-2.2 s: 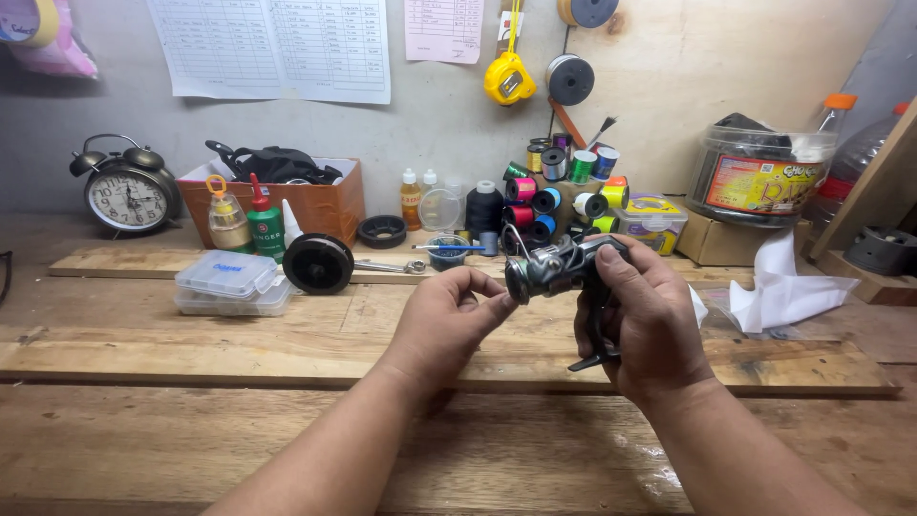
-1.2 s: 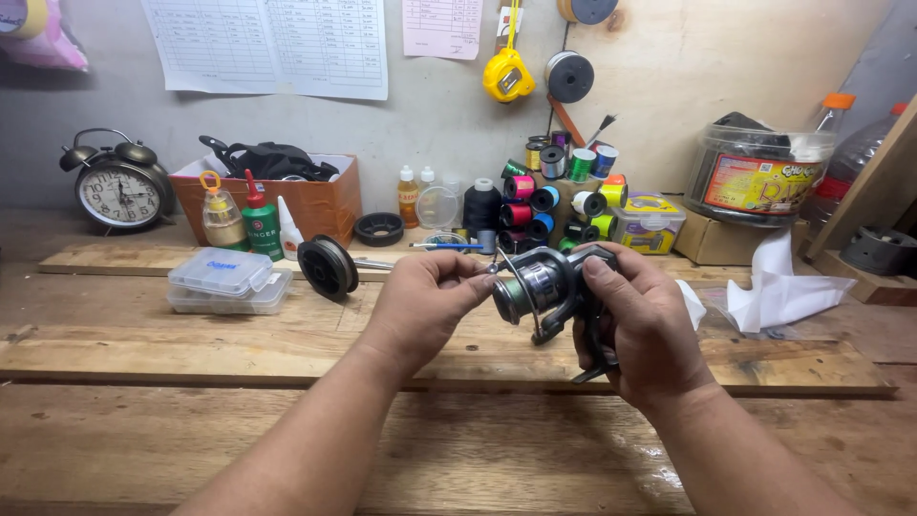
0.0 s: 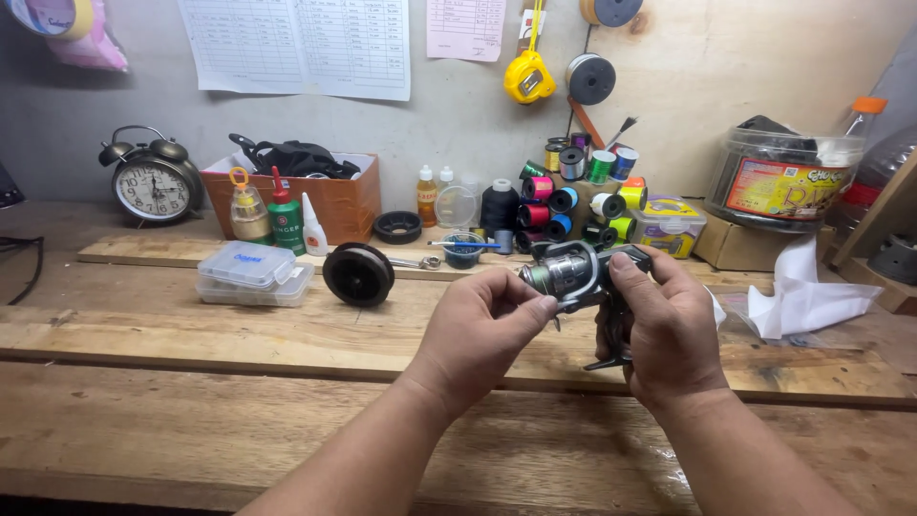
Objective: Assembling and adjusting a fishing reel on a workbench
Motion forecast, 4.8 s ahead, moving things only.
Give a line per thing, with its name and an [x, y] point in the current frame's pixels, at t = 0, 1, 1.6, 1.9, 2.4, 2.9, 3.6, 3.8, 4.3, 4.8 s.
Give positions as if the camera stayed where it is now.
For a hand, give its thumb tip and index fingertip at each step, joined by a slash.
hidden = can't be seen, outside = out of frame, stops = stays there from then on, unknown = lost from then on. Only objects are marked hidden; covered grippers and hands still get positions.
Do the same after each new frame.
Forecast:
black fishing line spool: [358, 275] [362, 286] [377, 292] [365, 284] [357, 281] [348, 283] [335, 279] [337, 277] [341, 271] [345, 268]
left hand: [547, 298]/[547, 301] [538, 316]/[531, 317] [549, 317]/[545, 316] [514, 290]/[515, 285] [553, 319]/[538, 323] [527, 273]/[535, 281] [527, 275]/[532, 289] [549, 320]/[543, 315] [525, 270]/[527, 276] [510, 274]/[509, 275]

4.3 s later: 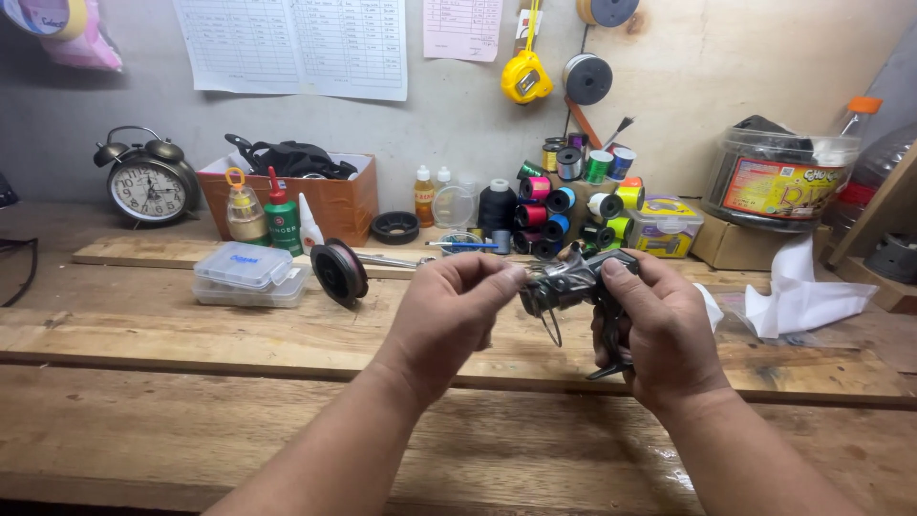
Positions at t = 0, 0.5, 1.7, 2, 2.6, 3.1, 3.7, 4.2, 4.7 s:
black fishing line spool: [338, 272] [342, 270] [371, 289] [373, 290] [369, 275] [376, 281] [411, 303] [427, 302] [442, 301]
left hand: [523, 272]/[526, 278] [508, 276]/[508, 277] [541, 323]/[531, 321] [504, 264]/[514, 263] [513, 284]/[515, 279] [543, 319]/[534, 319] [550, 306]/[548, 309] [502, 261]/[511, 266] [542, 319]/[526, 318]
right hand: [611, 266]/[597, 260] [615, 263]/[595, 255] [620, 260]/[602, 255] [609, 266]/[594, 260] [613, 263]/[595, 257] [621, 253]/[603, 248] [617, 258]/[603, 253] [611, 266]/[596, 261] [630, 257]/[610, 254]

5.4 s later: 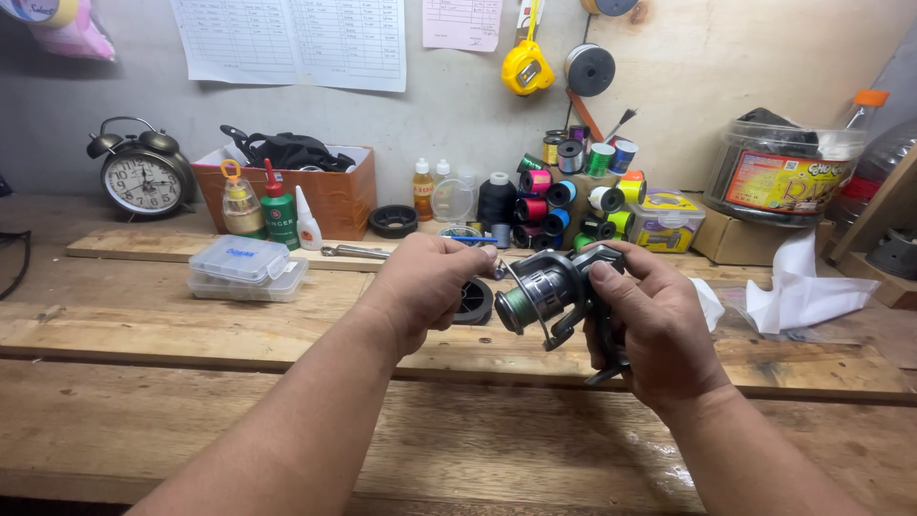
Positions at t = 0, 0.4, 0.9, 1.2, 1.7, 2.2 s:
spinning fishing reel: [560, 287] [577, 273] [572, 285] [582, 271] [573, 282] [578, 270]
black fishing line spool: [470, 301] [442, 288] [442, 288] [442, 288] [442, 288] hidden
left hand: [492, 268]/[494, 275] [544, 298]/[534, 308] [500, 255]/[506, 263] [545, 311]/[538, 315] [505, 249]/[514, 254] [517, 294]/[514, 292]
right hand: [598, 266]/[584, 251] [615, 257]/[604, 251] [605, 261]/[590, 253] [621, 259]/[608, 257] [606, 258]/[593, 250] [618, 255]/[598, 248]

